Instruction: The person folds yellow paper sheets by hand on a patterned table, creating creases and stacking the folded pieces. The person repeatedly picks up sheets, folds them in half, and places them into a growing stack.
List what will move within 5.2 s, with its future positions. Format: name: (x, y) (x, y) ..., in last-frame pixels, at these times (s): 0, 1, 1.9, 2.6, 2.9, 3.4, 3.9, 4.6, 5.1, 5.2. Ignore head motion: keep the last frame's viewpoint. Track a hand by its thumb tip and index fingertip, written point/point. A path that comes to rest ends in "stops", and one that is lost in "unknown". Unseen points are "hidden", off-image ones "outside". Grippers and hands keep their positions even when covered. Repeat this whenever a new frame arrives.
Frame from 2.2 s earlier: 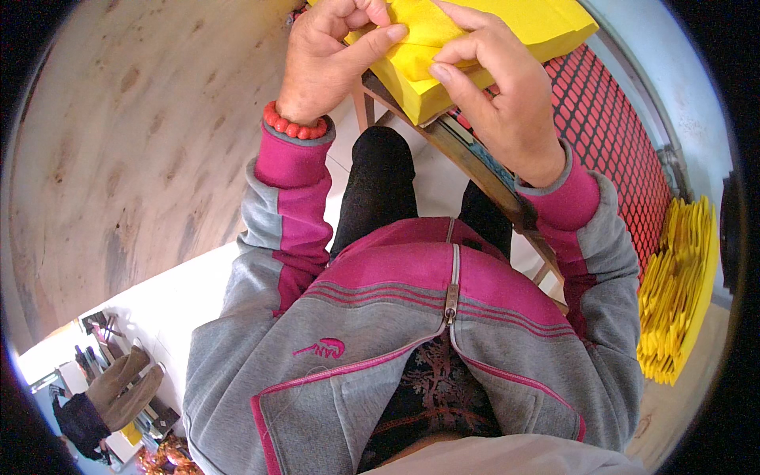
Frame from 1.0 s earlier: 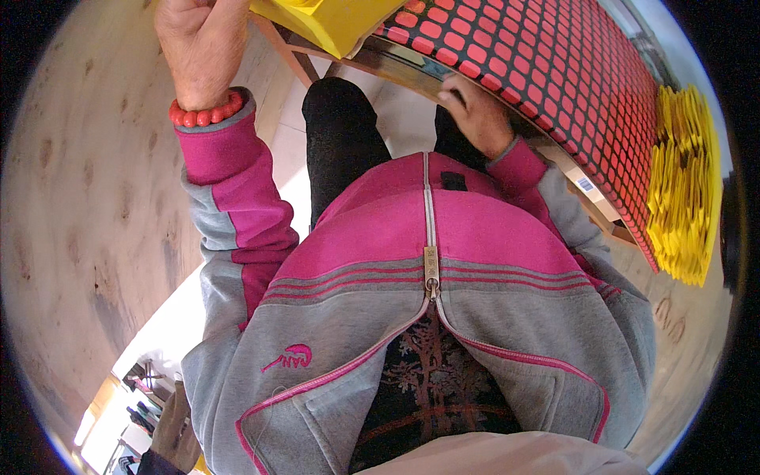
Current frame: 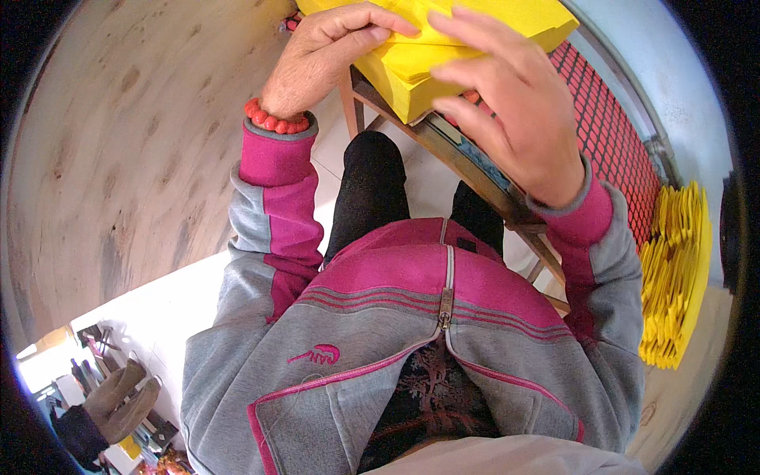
left hand: (369, 30)/(397, 34) (379, 40)/(381, 37) (379, 38)/(370, 30) (381, 56)/(379, 50) (377, 38)/(365, 28) (370, 54)/(380, 47) (373, 55)/(386, 45) stops
right hand: (448, 99)/(452, 80) (430, 65)/(444, 47) (434, 66)/(445, 47) (429, 63)/(444, 47) (433, 64)/(446, 47) (430, 67)/(440, 52) (430, 70)/(435, 56) (431, 66)/(444, 62) (437, 63)/(446, 61) (439, 62)/(447, 62)

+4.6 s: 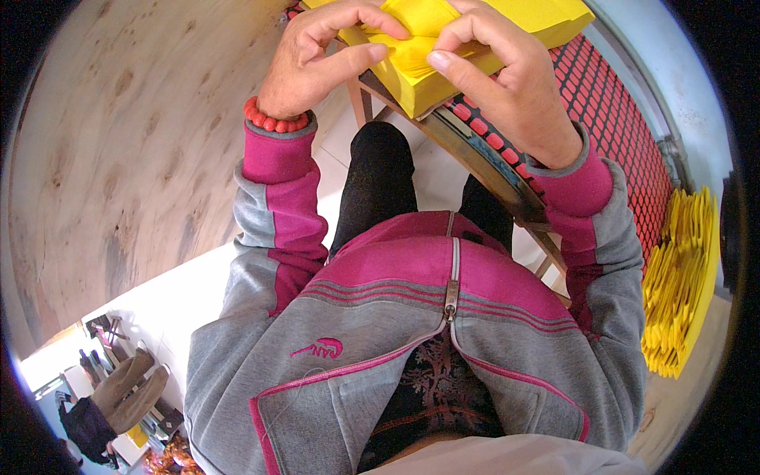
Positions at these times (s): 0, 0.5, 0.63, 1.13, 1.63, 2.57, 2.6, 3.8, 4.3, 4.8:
left hand: (376, 58)/(389, 39) (376, 54)/(389, 40) (376, 54)/(387, 39) (392, 65)/(391, 42) (391, 61)/(389, 50) (377, 13)/(362, 8) (372, 15)/(369, 8) (371, 25)/(400, 27) (368, 47)/(390, 37) (375, 35)/(376, 26)
right hand: (437, 59)/(451, 55) (443, 56)/(453, 54) (445, 55)/(455, 55) (446, 59)/(456, 56) (446, 57)/(454, 49) (502, 161)/(515, 147) (502, 161)/(515, 148) (441, 79)/(441, 49) (435, 55)/(443, 43) (439, 55)/(454, 34)

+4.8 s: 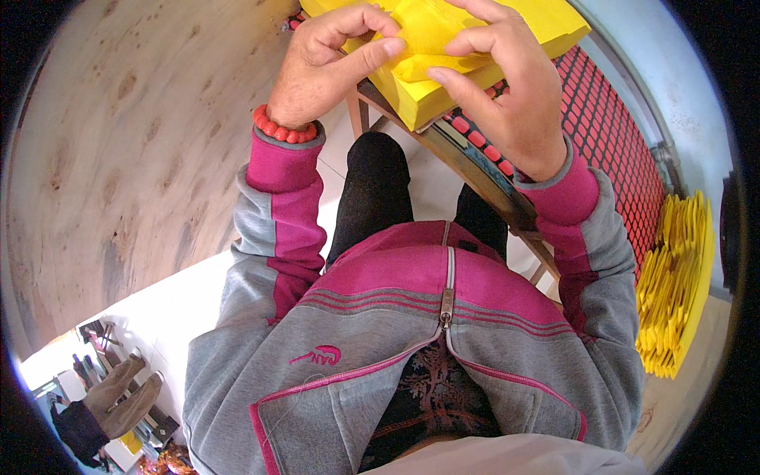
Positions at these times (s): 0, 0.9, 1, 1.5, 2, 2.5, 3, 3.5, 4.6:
bunch of yellow paper sheets: (427, 33) (421, 35) (421, 35) (421, 35) (425, 31) (422, 34) (420, 35) (420, 33) (390, 63)
left hand: (379, 48)/(380, 39) (365, 53)/(385, 46) (368, 54)/(388, 46) (370, 58)/(386, 47) (376, 38)/(375, 26) (365, 56)/(379, 49) (377, 71)/(389, 53) (384, 66)/(392, 48) (361, 26)/(360, 14)
right hand: (442, 71)/(458, 51) (438, 70)/(450, 58) (440, 70)/(450, 58) (436, 71)/(452, 60) (439, 71)/(452, 51) (439, 76)/(452, 63) (433, 72)/(446, 59) (429, 64)/(447, 54) (463, 200)/(466, 194)

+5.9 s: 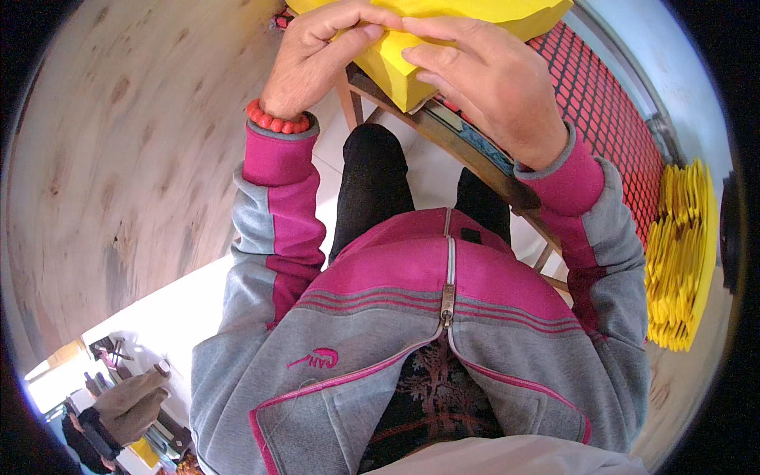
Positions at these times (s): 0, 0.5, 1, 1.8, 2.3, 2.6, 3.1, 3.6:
bunch of yellow paper sheets: (404, 21) (400, 24) (400, 27) (412, 16) (422, 6) (412, 8) outside outside
left hand: (369, 36)/(386, 31) (363, 32)/(385, 33) (374, 39)/(391, 33) (366, 29)/(368, 23) (398, 29)/(396, 6) (401, 29)/(395, 3) outside (419, 16)/(454, 1)
right hand: (437, 71)/(420, 52) (422, 55)/(428, 46) (422, 58)/(432, 45) (435, 37)/(449, 20) (446, 17)/outside (443, 21)/(445, 2) (451, 21)/(465, 17) outside

